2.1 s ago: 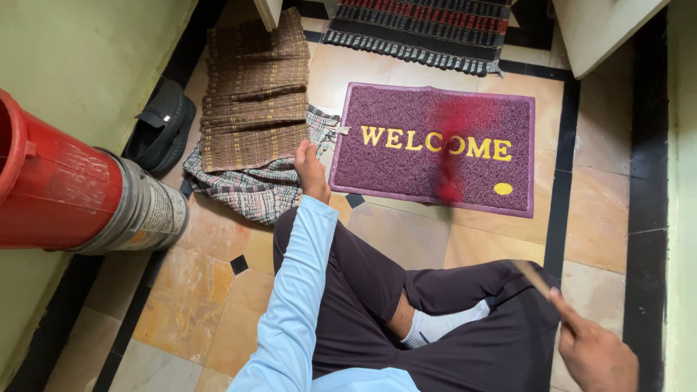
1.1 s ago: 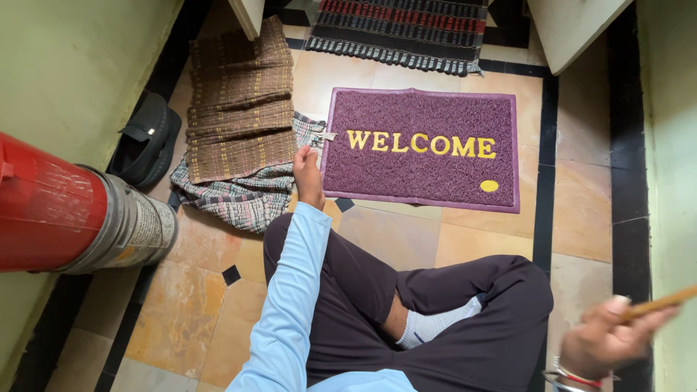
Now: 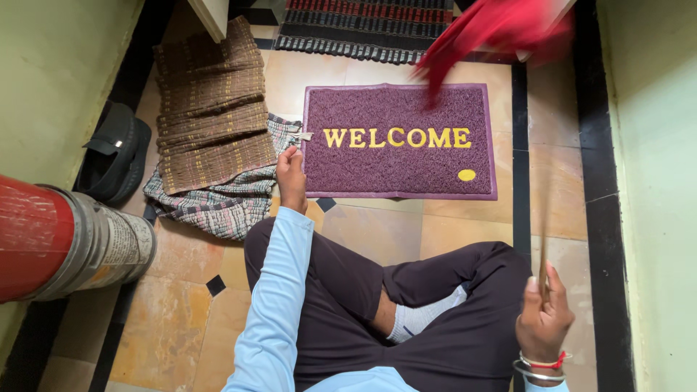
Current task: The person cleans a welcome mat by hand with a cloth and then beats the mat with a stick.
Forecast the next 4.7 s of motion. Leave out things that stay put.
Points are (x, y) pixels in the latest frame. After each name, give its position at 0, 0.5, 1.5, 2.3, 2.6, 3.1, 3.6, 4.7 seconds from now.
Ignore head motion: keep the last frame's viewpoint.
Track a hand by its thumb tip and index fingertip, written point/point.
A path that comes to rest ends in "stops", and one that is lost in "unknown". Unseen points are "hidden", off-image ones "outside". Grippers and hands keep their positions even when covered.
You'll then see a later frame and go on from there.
wooden stick with red cloth: (528, 65) (579, 279) (415, 148) (554, 74) (533, 75) (570, 269) outside (567, 104)
left hand: (298, 152)/(297, 145) (304, 151)/(301, 146) (317, 153)/(315, 148) (324, 153)/(322, 148) (324, 155)/(321, 150) (323, 155)/(320, 150) (338, 162)/(333, 154) (359, 178)/(349, 158)
right hand: (523, 281)/(543, 258) (650, 208)/(669, 187) (495, 194)/(479, 179) (587, 208)/(578, 205) (527, 222)/(517, 212) (647, 236)/(628, 244) (671, 236)/outside (611, 236)/(608, 225)

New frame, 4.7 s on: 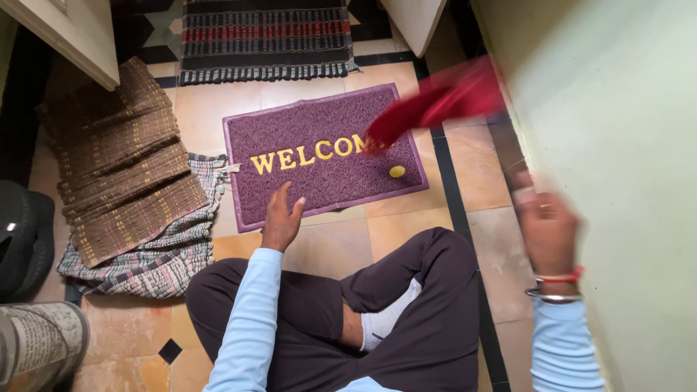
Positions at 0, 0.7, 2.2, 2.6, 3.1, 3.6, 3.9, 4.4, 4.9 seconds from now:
wooden stick with red cloth: (468, 98) (526, 46) (352, 203) (323, 178) (315, 174) (290, 178) (273, 182) (254, 177) (300, 173)
left hand: (302, 201)/(287, 183) (304, 201)/(288, 182) (293, 198)/(280, 183) (316, 203)/(291, 170) (324, 197)/(318, 184) (316, 188)/(317, 173) (282, 179)/(284, 172) (266, 178)/(264, 175) (312, 186)/(311, 173)
right hand: (531, 205)/(526, 196) (546, 198)/(557, 181) (433, 222)/(424, 218) (410, 216)/(405, 202) (377, 198)/(383, 191) (334, 202)/(338, 197) (328, 241)/(329, 213) (313, 256)/(303, 230) (325, 245)/(317, 234)

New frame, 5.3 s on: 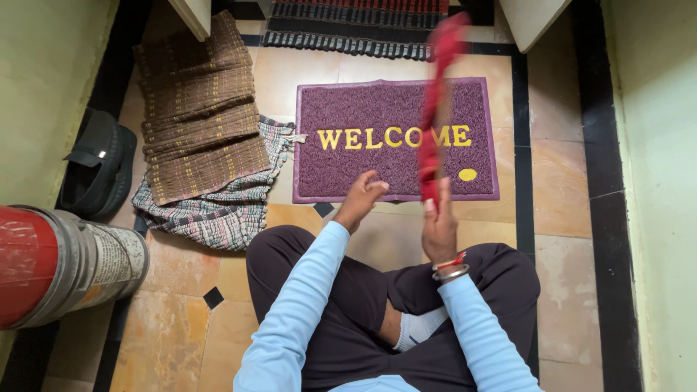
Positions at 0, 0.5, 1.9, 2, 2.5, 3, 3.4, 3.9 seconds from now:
wooden stick with red cloth: (438, 114) (414, 104) (398, 143) (381, 142) (413, 153) (441, 137) (503, 96) (458, 142)
left hand: (384, 185)/(375, 172) (372, 181)/(369, 174) (385, 192)/(373, 174) (391, 197)/(383, 176) (405, 221)/(413, 202) (388, 212)/(390, 195) (385, 209)/(385, 194) (383, 210)/(382, 193)
right hand: (427, 204)/(443, 180) (434, 187)/(438, 164) (411, 208)/(408, 203) (407, 214)/(404, 208) (415, 214)/(412, 203) (432, 187)/(433, 191) (457, 182)/(479, 165) (443, 196)/(459, 171)

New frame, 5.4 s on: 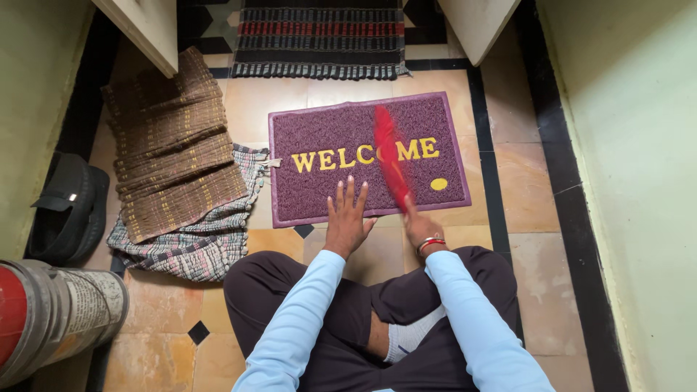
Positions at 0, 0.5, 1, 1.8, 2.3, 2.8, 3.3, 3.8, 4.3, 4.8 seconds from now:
wooden stick with red cloth: (391, 158) (382, 164) (368, 151) (350, 163) (332, 177) (356, 163) (403, 154) (420, 153) (390, 159) (425, 152)
left hand: (374, 219)/(364, 183) (372, 211)/(349, 181) (370, 210)/(346, 180) (365, 207)/(336, 179) (345, 219)/(331, 201) (333, 224)/(323, 208) (332, 222)/(323, 207) stops
right hand: (408, 213)/(412, 191) (401, 221)/(401, 194) (393, 223)/(390, 197) (377, 229)/(372, 205) (369, 230)/(364, 206) (371, 227)/(368, 203) (398, 219)/(399, 193) (422, 212)/(426, 186) (412, 213)/(416, 188) (415, 207)/(422, 183)

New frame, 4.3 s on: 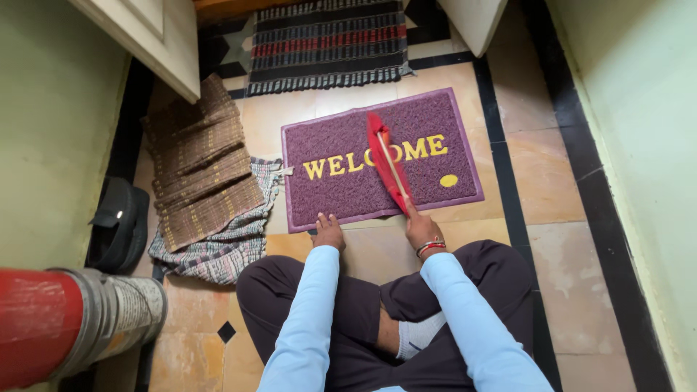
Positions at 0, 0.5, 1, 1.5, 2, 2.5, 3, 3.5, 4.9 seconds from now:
wooden stick with red cloth: (388, 163) (422, 153) (416, 155) (337, 173) (312, 180) (321, 177) (327, 163) (323, 182) (366, 179)
purple welcome mat: (379, 160) (379, 160) (379, 160) (375, 154) (370, 158) (352, 162) stops
left hand: (337, 233)/(330, 212) (337, 229)/(330, 211) (351, 243)/(336, 213) (356, 249)/(343, 214) (351, 239)/(336, 217) (332, 249)/(315, 225) (335, 253)/(317, 225) (332, 245)/(315, 219) (335, 236)/(330, 213)
right hand: (414, 216)/(416, 190) (417, 210)/(421, 185) (405, 218)/(408, 192) (371, 224)/(366, 199) (353, 232)/(345, 206) (347, 235)/(339, 207) (338, 224)/(335, 199) (351, 240)/(347, 216) (387, 239)/(386, 213)

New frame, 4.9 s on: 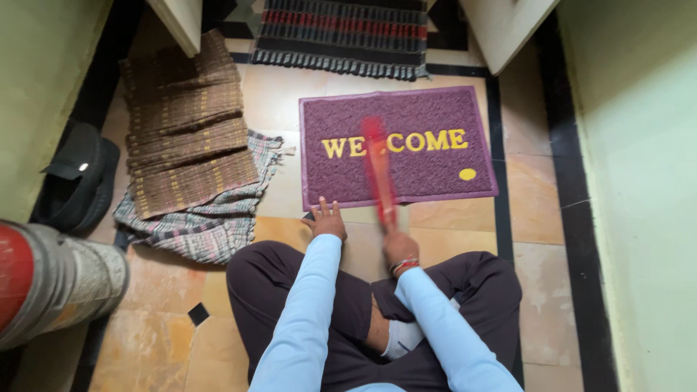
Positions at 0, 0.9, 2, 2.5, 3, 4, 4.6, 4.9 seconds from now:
wooden stick with red cloth: (379, 172) (406, 166) (415, 176) (434, 201) (474, 226) (456, 209) (451, 172) (449, 160)
left hand: (337, 224)/(334, 201) (341, 225)/(333, 201) (356, 224)/(346, 198) (358, 223)/(349, 199) (361, 229)/(353, 204) (382, 244)/(382, 205) (386, 251)/(385, 212) (387, 250)/(385, 210)
right hand: (391, 234)/(393, 208) (411, 229)/(418, 203) (410, 232)/(426, 211) (434, 259)/(442, 234) (460, 286)/(470, 258) (456, 266)/(464, 239) (450, 232)/(461, 208) (442, 217)/(455, 194)

